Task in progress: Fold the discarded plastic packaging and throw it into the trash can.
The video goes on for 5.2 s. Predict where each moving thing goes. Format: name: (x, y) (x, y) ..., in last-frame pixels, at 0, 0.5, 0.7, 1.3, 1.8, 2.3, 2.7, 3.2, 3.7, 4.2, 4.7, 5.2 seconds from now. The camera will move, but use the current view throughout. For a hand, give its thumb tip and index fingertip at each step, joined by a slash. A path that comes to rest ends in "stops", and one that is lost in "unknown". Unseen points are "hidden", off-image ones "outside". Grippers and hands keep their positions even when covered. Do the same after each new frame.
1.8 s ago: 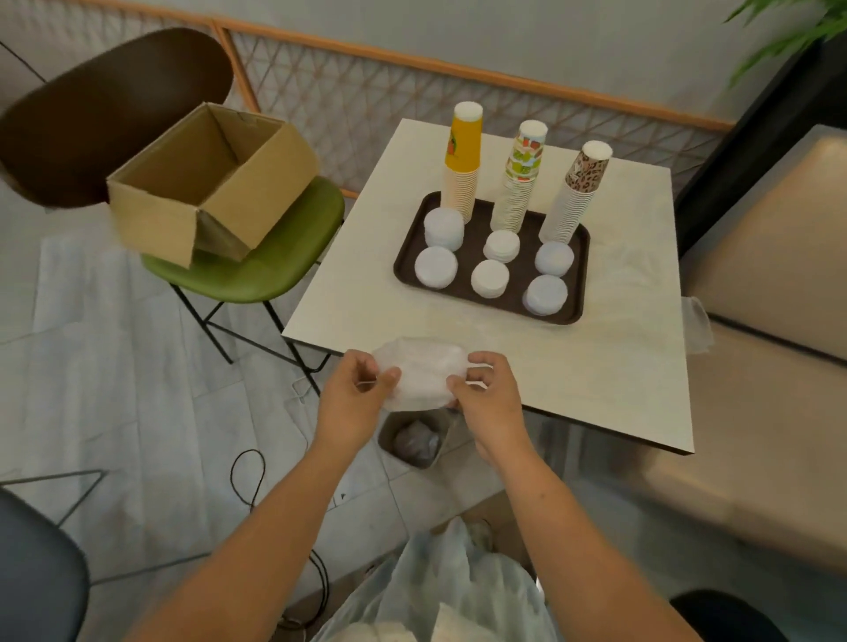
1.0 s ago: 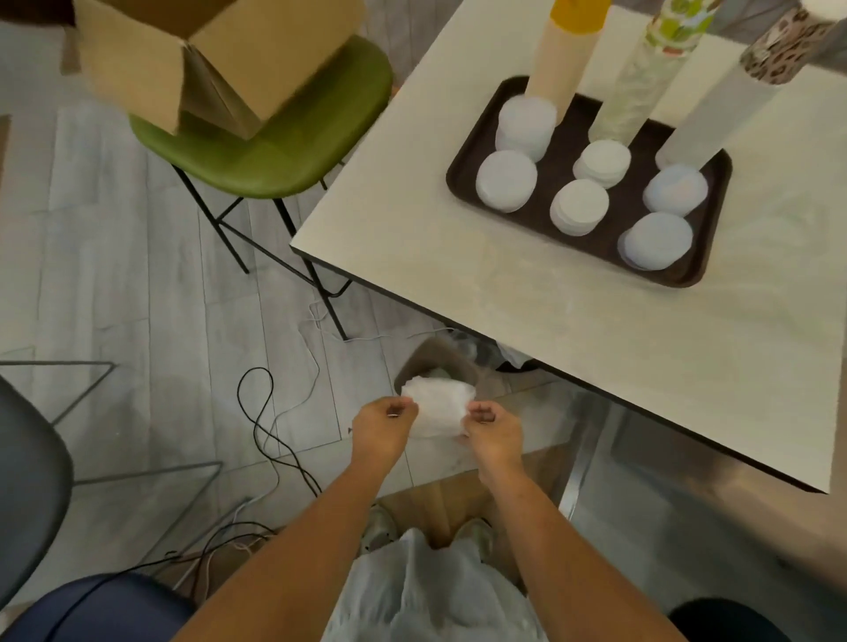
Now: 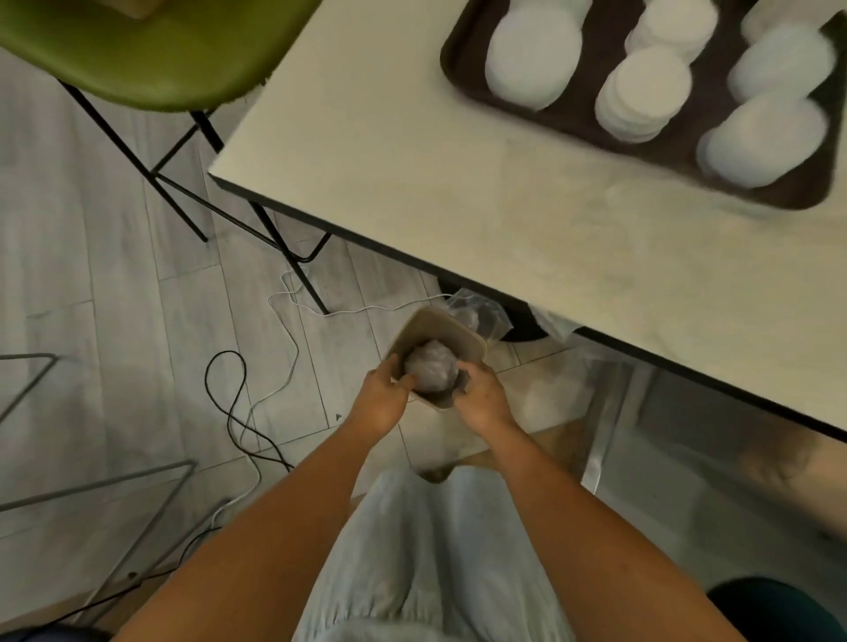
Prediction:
translucent plastic packaging: (656, 264) (656, 264) (656, 264) (656, 264) (656, 264) (818, 134) outside outside outside outside outside outside
left hand: (411, 373)/(403, 358) (420, 322)/(425, 303) (488, 282)/(486, 261) (740, 229)/(711, 168) (724, 207)/(687, 206) outside outside outside unknown
right hand: (457, 388)/(454, 364) (490, 367)/(462, 348) (598, 338)/(571, 319) outside outside outside outside outside unknown

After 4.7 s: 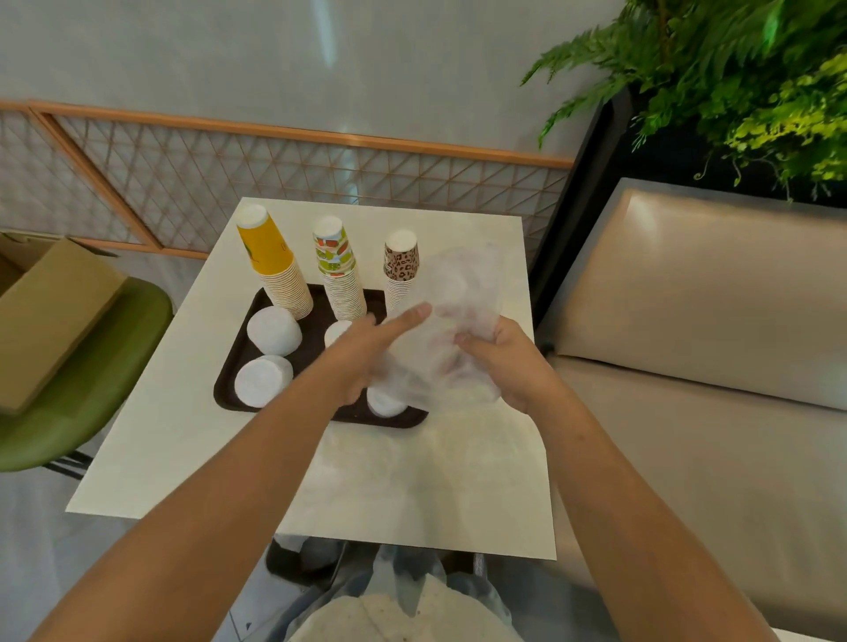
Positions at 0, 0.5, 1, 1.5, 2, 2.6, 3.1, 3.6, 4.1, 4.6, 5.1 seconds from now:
translucent plastic packaging: (443, 328) (440, 349) (424, 365) (433, 372) (432, 369) (431, 356) (431, 371) (423, 383) (429, 371) (372, 383) (183, 545)
left hand: (430, 308)/(406, 322) (422, 352)/(426, 335) (361, 301)/(381, 317) (430, 384)/(417, 368) (425, 378)/(408, 372) (431, 351)/(433, 341) (414, 357)/(428, 346) (414, 353)/(421, 354) (416, 336)/(429, 330) (352, 339)/(359, 343) (207, 513)/(208, 481)
right hand: (458, 338)/(445, 320) (461, 354)/(453, 323) (487, 369)/(461, 368) (481, 356)/(453, 364) (469, 331)/(480, 365) (451, 338)/(434, 321) (448, 365)/(439, 347) (462, 389)/(426, 386) (422, 371)/(429, 393) (400, 384)/(402, 354) (266, 508)/(272, 467)

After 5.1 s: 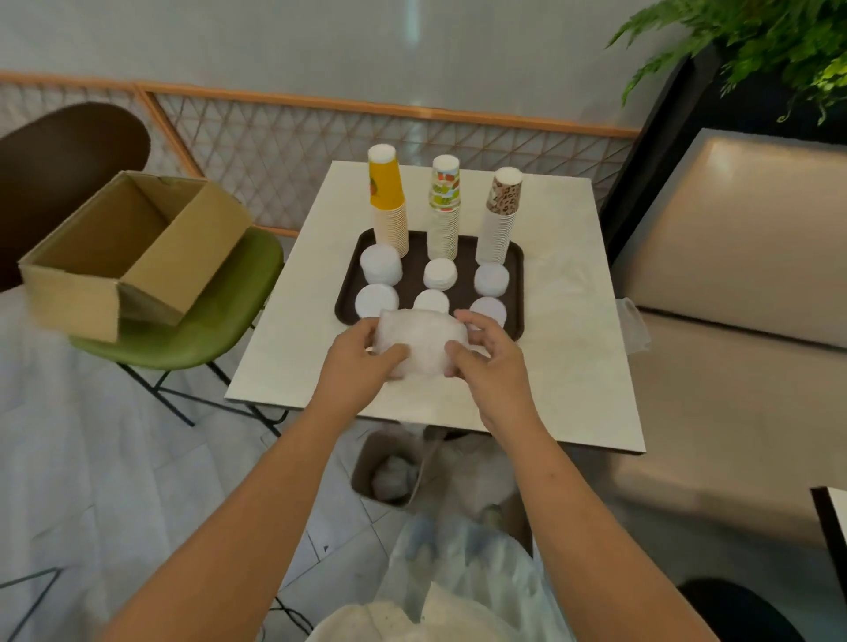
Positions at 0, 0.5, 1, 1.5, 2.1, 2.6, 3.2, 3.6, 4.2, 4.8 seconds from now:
translucent plastic packaging: (421, 342) (328, 474) (362, 473) (383, 465) (372, 472) (372, 472) hidden hidden hidden hidden
translucent plastic packaging: (562, 281) (562, 281) (562, 281) (562, 281) (562, 281) (562, 281) (562, 281) (562, 281) (562, 281) (566, 244)
left hand: (409, 345)/(397, 331) (342, 454)/(321, 454) (353, 482)/(353, 472) (377, 475)/(377, 473) (358, 488)/(345, 464) (353, 461)/(349, 442) (465, 378)/(458, 355) (536, 328)/(529, 310) (526, 349)/(523, 335) (536, 345)/(524, 340)
right hand: (451, 345)/(457, 314) (395, 455)/(393, 450) (397, 479)/(395, 472) (404, 474)/(405, 466) (385, 487)/(393, 457) (383, 472)/(383, 475) (522, 376)/(503, 372) (566, 311)/(557, 293) (555, 298)/(550, 284) (568, 247)/(560, 244)

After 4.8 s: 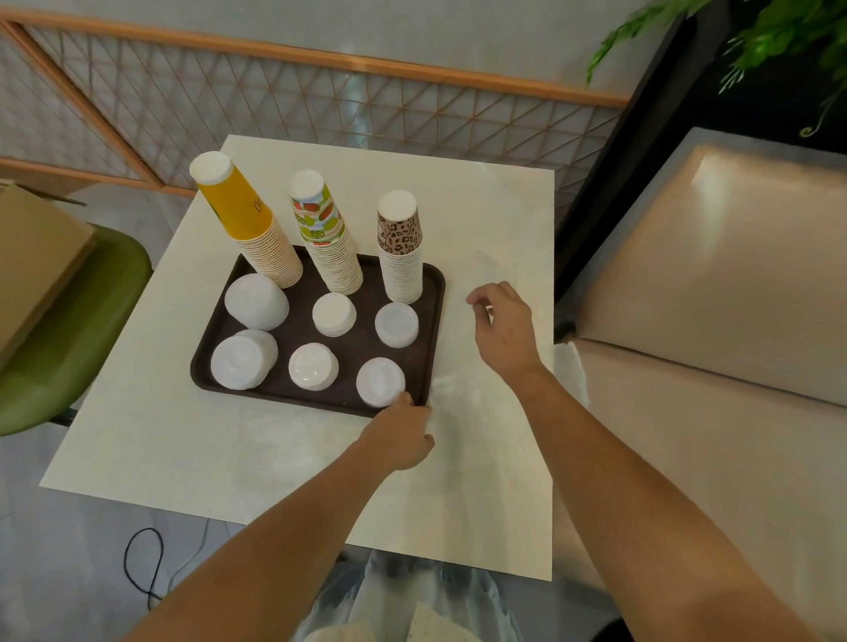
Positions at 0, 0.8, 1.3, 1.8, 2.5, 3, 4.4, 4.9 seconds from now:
translucent plastic packaging: (487, 291) (447, 249) (426, 298) (419, 311) (389, 302) (399, 305) (362, 332) (379, 312)
left hand: (430, 433)/(424, 417) (459, 294)/(429, 272) (430, 281)/(436, 275) (394, 291)/(418, 300) (347, 253)/(362, 270) (356, 297)/(366, 253) (345, 268)/(403, 211) (299, 238)/(313, 226)
right hand: (481, 305)/(471, 300) (504, 253)/(479, 229) (452, 310)/(426, 306) (466, 306)/(455, 306) (442, 312)/(432, 305) (471, 284)/(462, 247) (383, 305)/(392, 306) (418, 296)/(403, 326)

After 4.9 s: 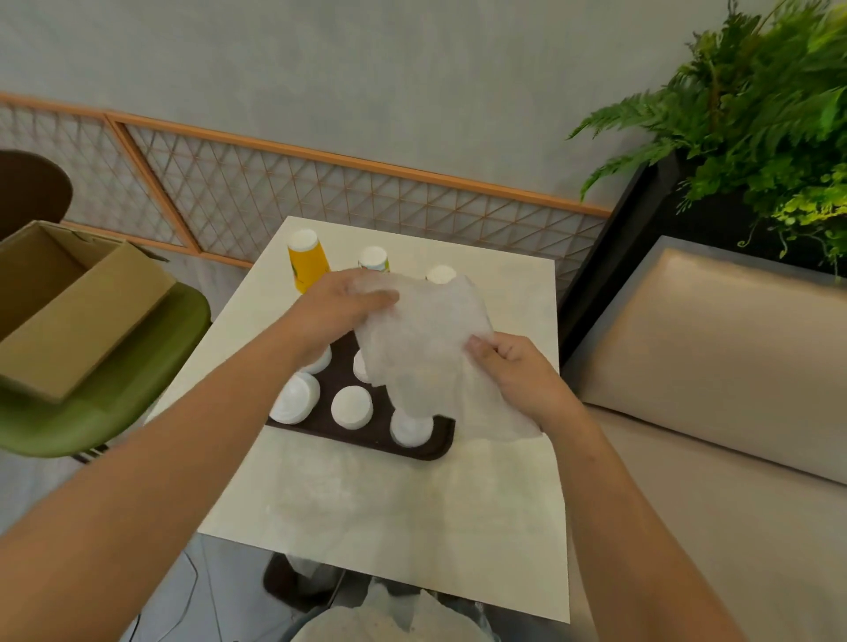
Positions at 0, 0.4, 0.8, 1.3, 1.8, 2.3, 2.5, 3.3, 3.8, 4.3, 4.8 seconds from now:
translucent plastic packaging: (434, 351) (423, 360) (417, 355) (415, 362) (405, 369) (409, 352) (414, 365) (413, 365) (433, 345) (426, 352) (432, 369)
left hand: (394, 289)/(401, 283) (417, 352)/(421, 354) (423, 365)/(433, 364) (402, 360)/(409, 335) (347, 326)/(360, 338) (384, 296)/(388, 305) (408, 302)/(414, 296) (435, 298)/(436, 302) (436, 353)/(432, 353) (405, 351)/(421, 333) (443, 351)/(433, 366)
right hand: (473, 335)/(458, 359) (461, 341)/(440, 346) (441, 361)/(425, 351) (445, 361)/(431, 350) (464, 381)/(448, 382) (478, 361)/(447, 378) (448, 373)/(423, 374) (459, 354)/(447, 345) (450, 348)/(438, 350) (451, 365)/(440, 339) (482, 372)/(448, 379)

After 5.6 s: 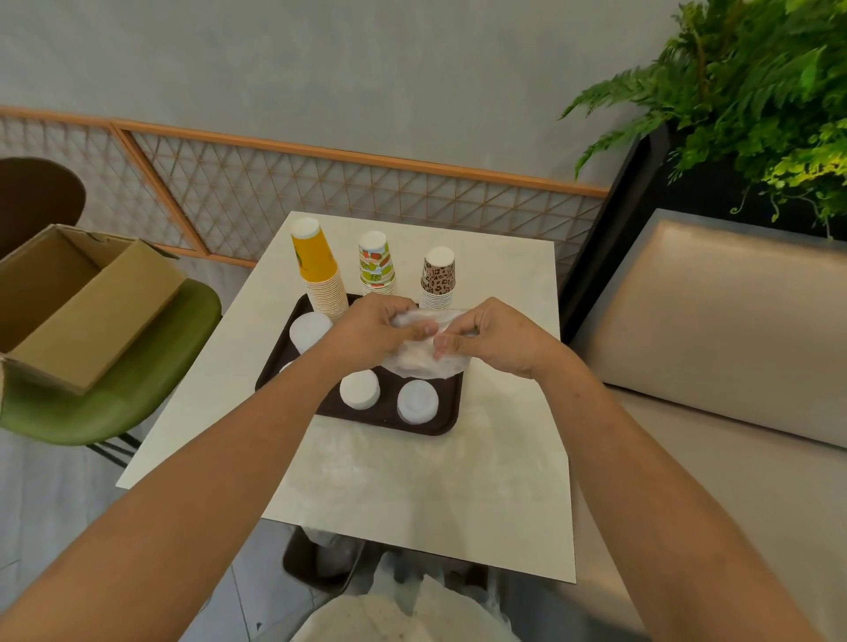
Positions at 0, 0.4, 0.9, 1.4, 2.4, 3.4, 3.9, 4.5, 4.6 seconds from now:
translucent plastic packaging: (426, 344) (413, 352) (342, 436) (206, 597) (298, 569) (297, 577) (297, 577) hidden hidden
left hand: (440, 324)/(428, 333) (388, 360)/(390, 345) (306, 448)/(290, 439) (177, 625)/(171, 579) (273, 586)/(276, 575) (245, 595)/(229, 563) (247, 559)/(243, 518) (400, 473)/(391, 436) (401, 477)/(392, 433)
right hand: (437, 339)/(436, 350) (436, 353)/(434, 340) (375, 440)/(390, 411) (255, 609)/(261, 577) (323, 572)/(318, 568) (298, 588)/(304, 562) (331, 553)/(320, 551) (475, 464)/(473, 440) (473, 465)/(470, 435)

